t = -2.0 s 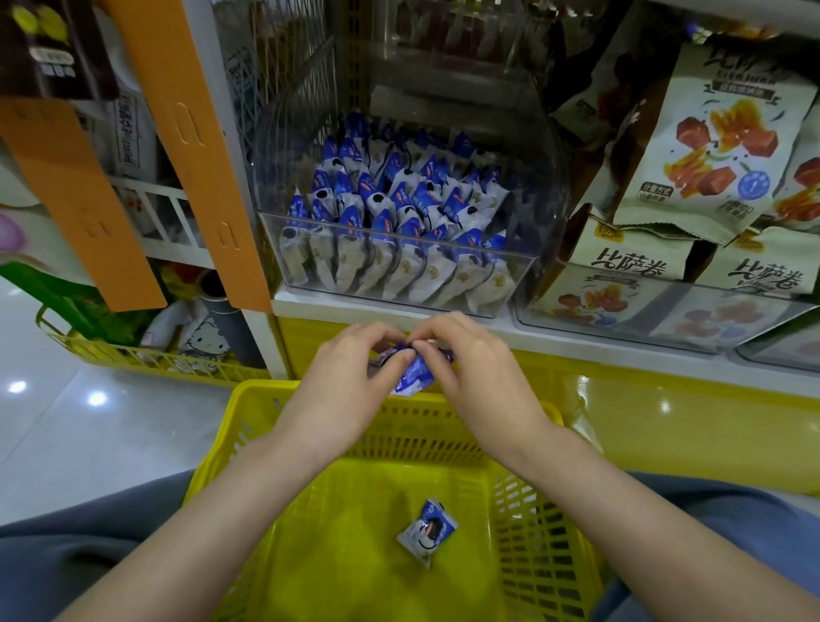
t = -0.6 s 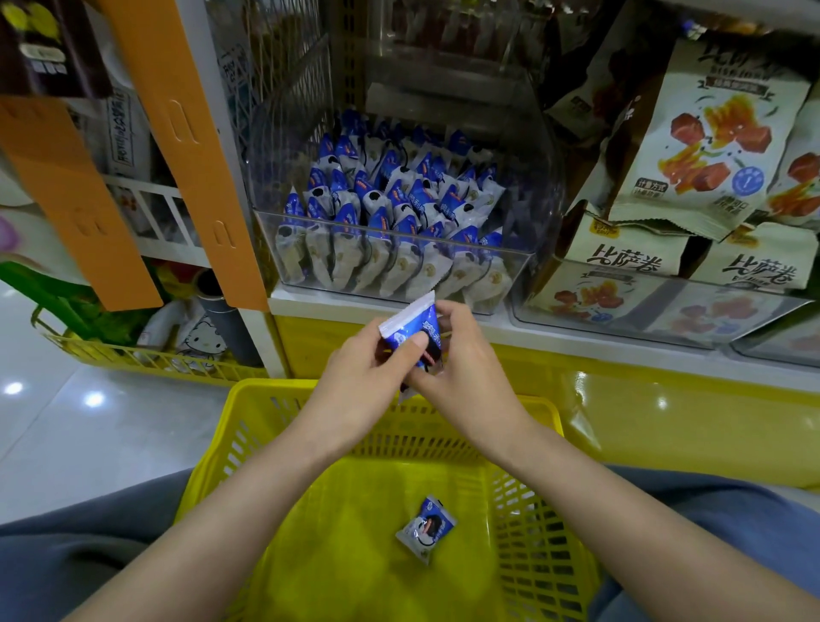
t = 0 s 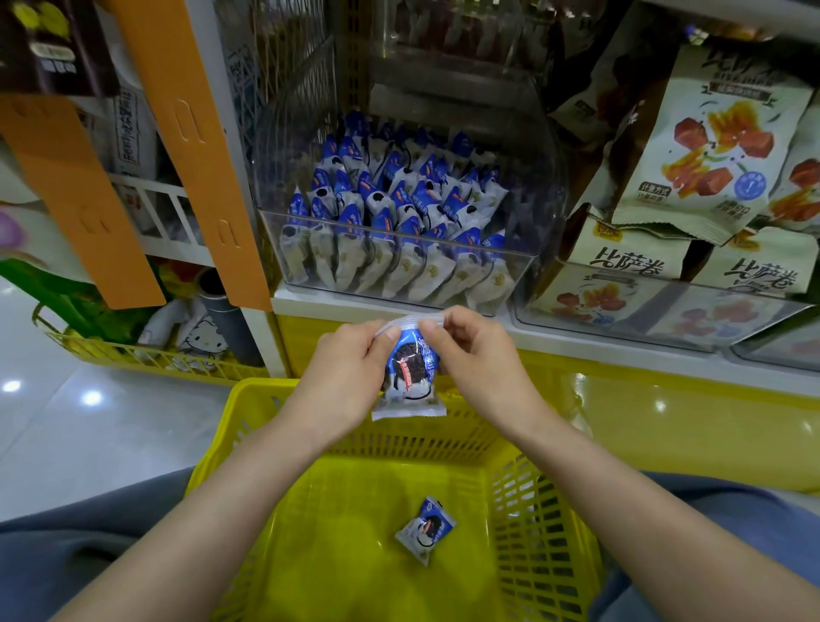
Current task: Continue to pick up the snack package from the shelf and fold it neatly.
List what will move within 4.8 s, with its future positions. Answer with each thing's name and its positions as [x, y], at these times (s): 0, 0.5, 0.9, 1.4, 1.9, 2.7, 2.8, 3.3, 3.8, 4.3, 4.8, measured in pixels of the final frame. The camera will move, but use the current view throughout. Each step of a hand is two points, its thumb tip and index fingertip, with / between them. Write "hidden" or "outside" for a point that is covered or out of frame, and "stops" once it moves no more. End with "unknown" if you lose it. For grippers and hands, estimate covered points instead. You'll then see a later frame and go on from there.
blue and white cookie packet: [410, 368] [384, 316] [397, 299] [449, 178] [376, 128] [370, 151] hidden hidden hidden hidden hidden
blue and white cookie packet: hidden hidden hidden hidden hidden hidden hidden [397, 140] [411, 119] [400, 286] [410, 370]
left hand: [395, 320]/[405, 346] [351, 280]/[383, 301] [401, 311]/[399, 280] [366, 197]/[367, 165] [359, 216]/[353, 229] [350, 215]/[345, 235] [352, 214]/[346, 235] [353, 218]/[347, 237] [357, 219]/[355, 225] [382, 238]/[395, 240] [400, 316]/[415, 336]
right hand: [414, 320]/[425, 345] [396, 340]/[399, 318] [407, 323]/[400, 313] [449, 188]/[451, 182] [383, 137]/[400, 157] [376, 147]/[375, 149] [397, 123]/[396, 125] [386, 156]/[404, 166] [427, 73]/[424, 80] [424, 236]/[429, 240] [413, 317]/[420, 334]

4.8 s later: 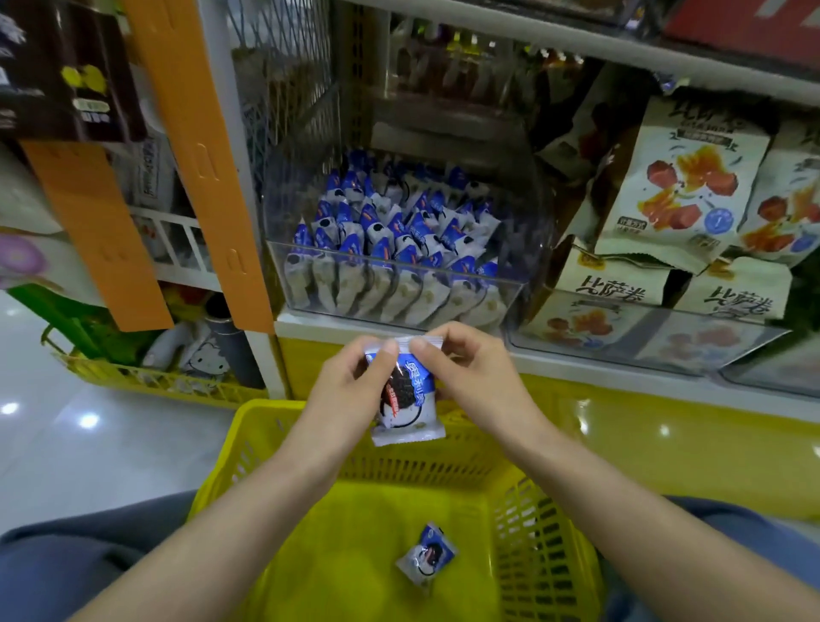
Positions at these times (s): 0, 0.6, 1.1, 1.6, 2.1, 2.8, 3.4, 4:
blue and white cookie packet: [405, 391] [427, 340] [408, 364] [425, 385] [404, 329] [421, 335] [416, 353] [408, 374]
left hand: [395, 339]/[410, 358] [425, 362]/[421, 346] [389, 329]/[399, 341] [406, 333]/[416, 347] [388, 317]/[410, 322] [424, 357]/[413, 311] [397, 347]/[402, 322] [395, 341]/[384, 361]
right hand: [408, 340]/[415, 356] [465, 315]/[462, 322] [403, 370]/[411, 324] [415, 337]/[420, 342] [403, 367]/[402, 358] [432, 330]/[421, 335] [404, 359]/[416, 339] [390, 383]/[406, 360]

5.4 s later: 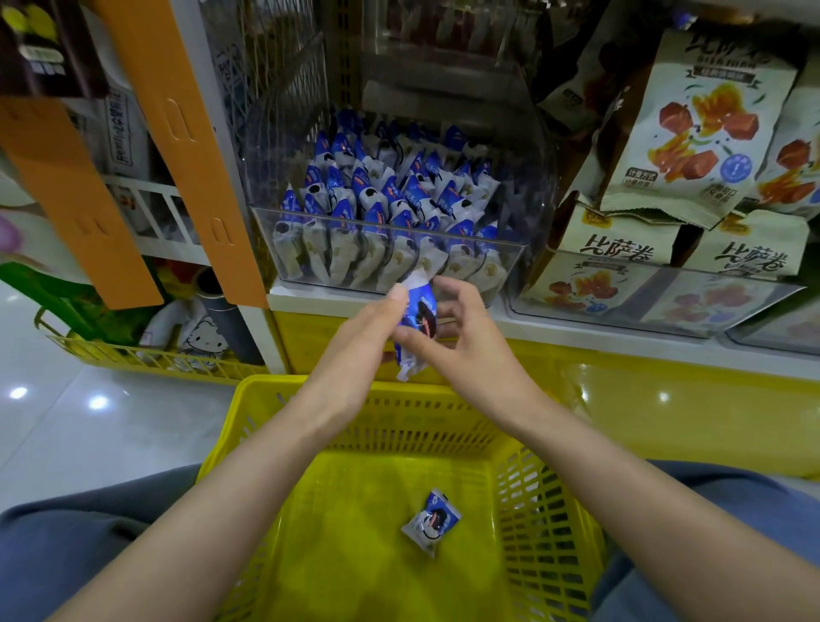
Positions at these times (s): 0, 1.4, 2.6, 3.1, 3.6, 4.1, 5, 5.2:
blue and white cookie packet: [418, 323] [405, 292] [389, 140] [383, 153] hidden hidden hidden hidden
blue and white cookie packet: hidden hidden hidden hidden hidden [417, 145] [407, 312] [416, 336]
left hand: [406, 286]/[433, 304] [399, 315]/[402, 295] [344, 211]/[340, 235] [343, 209]/[344, 232] [345, 207]/[343, 230] [345, 209]/[345, 232] [408, 278]/[404, 284] [417, 310]/[411, 308]
right hand: [391, 329]/[421, 274] [403, 332]/[414, 292] [387, 141]/[404, 135] [380, 151]/[394, 162] [425, 123]/[426, 135] [411, 137]/[418, 154] [422, 262]/[416, 276] [422, 287]/[421, 309]

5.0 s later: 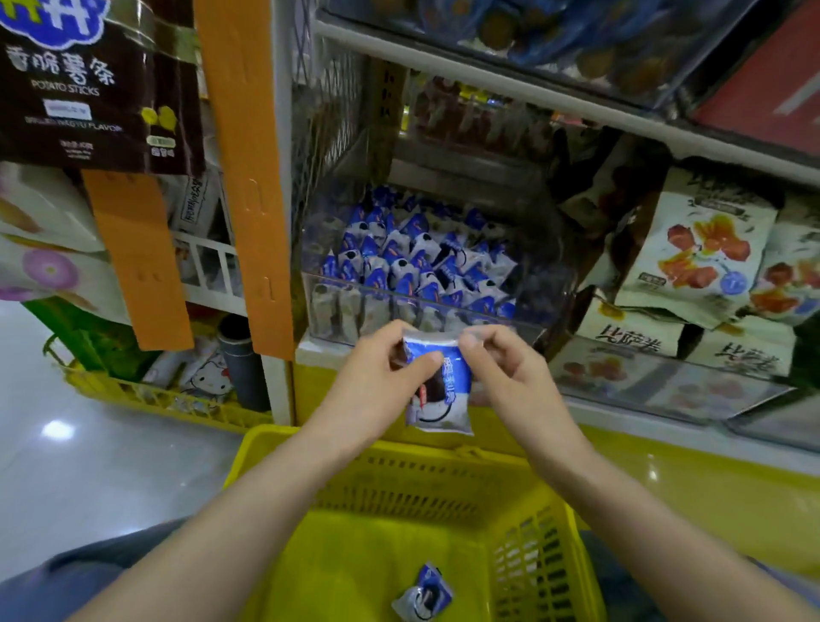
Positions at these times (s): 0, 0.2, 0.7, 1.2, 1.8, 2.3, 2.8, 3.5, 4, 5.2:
blue and white cookie packet: [438, 382] [444, 405] [447, 424] [441, 386] [439, 413] [440, 438] [447, 398] [436, 387] [445, 380] [437, 408]
left hand: [441, 350]/[436, 355] [445, 380]/[440, 378] [449, 372]/[455, 388] [411, 351]/[434, 359] [425, 366]/[433, 380] [437, 378]/[439, 399] [457, 386]/[444, 359] [443, 387]/[428, 333] [449, 384]/[451, 349] [424, 371]/[414, 378]
right hand: [456, 337]/[450, 350] [452, 359]/[452, 380] [451, 377]/[451, 382] [455, 400]/[441, 386] [439, 394]/[445, 377] [443, 391]/[450, 394] [468, 355]/[444, 363] [438, 415]/[441, 357] [447, 386]/[467, 341] [430, 401]/[424, 373]

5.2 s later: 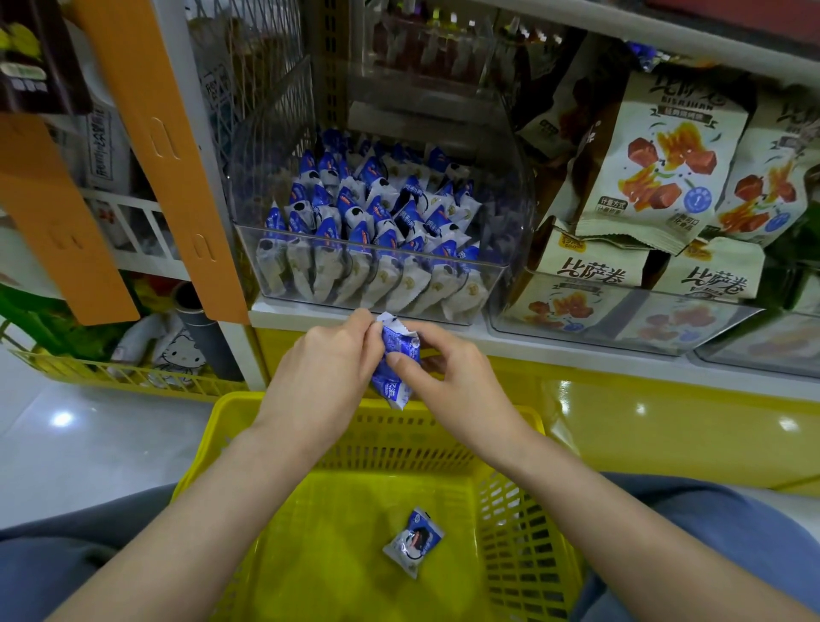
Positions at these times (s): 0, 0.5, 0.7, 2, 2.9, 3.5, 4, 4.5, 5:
blue and white cookie packet: [396, 359] [400, 351] [398, 349] [400, 312] [391, 323] [395, 311] [418, 128] [401, 181] [401, 187]
left hand: [378, 321]/[371, 331] [381, 321]/[387, 319] [377, 319]/[382, 326] [396, 327]/[382, 303] [353, 272]/[389, 295] [384, 271]/[391, 246] [340, 230]/[332, 243] [337, 231]/[330, 252] [335, 226]/[330, 248]
right hand: [387, 352]/[380, 324] [382, 352]/[386, 320] [383, 351]/[386, 319] [432, 300]/[417, 299] [394, 361]/[394, 352] [406, 319]/[401, 296] [423, 123]/[435, 120] [400, 182]/[411, 176] [399, 189]/[408, 182]

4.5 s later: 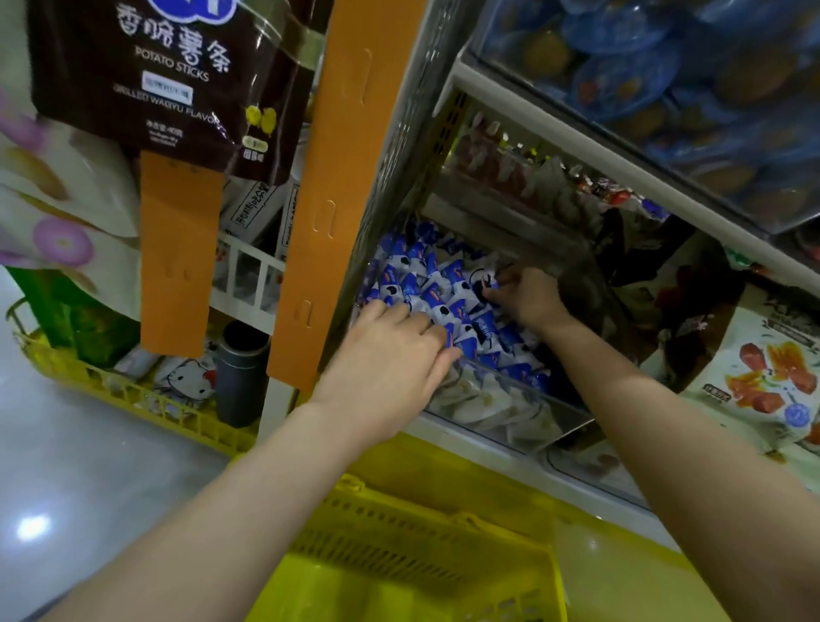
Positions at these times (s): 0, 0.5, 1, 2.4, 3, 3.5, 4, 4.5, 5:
blue and white cookie packet: hidden hidden hidden [513, 304] [529, 268] [435, 312] [435, 299] [433, 302] [436, 306]
blue and white cookie packet: hidden hidden hidden hidden [553, 340] [553, 340] [508, 289] [531, 315] [515, 330]
left hand: [457, 343]/[426, 352] [456, 338]/[428, 348] [454, 340]/[428, 346] [454, 344]/[433, 346] [467, 360]/[474, 342] [455, 299]/[450, 279] [447, 283]/[443, 274] [446, 284]/[437, 269] [450, 285]/[437, 276]
right hand: [481, 288]/[491, 285] [479, 294]/[485, 289] [472, 285]/[476, 280] [501, 315]/[506, 311] [558, 266]/[559, 255] [487, 308]/[481, 301] [500, 286]/[516, 276] [531, 321]/[548, 316] [495, 331]/[509, 342]

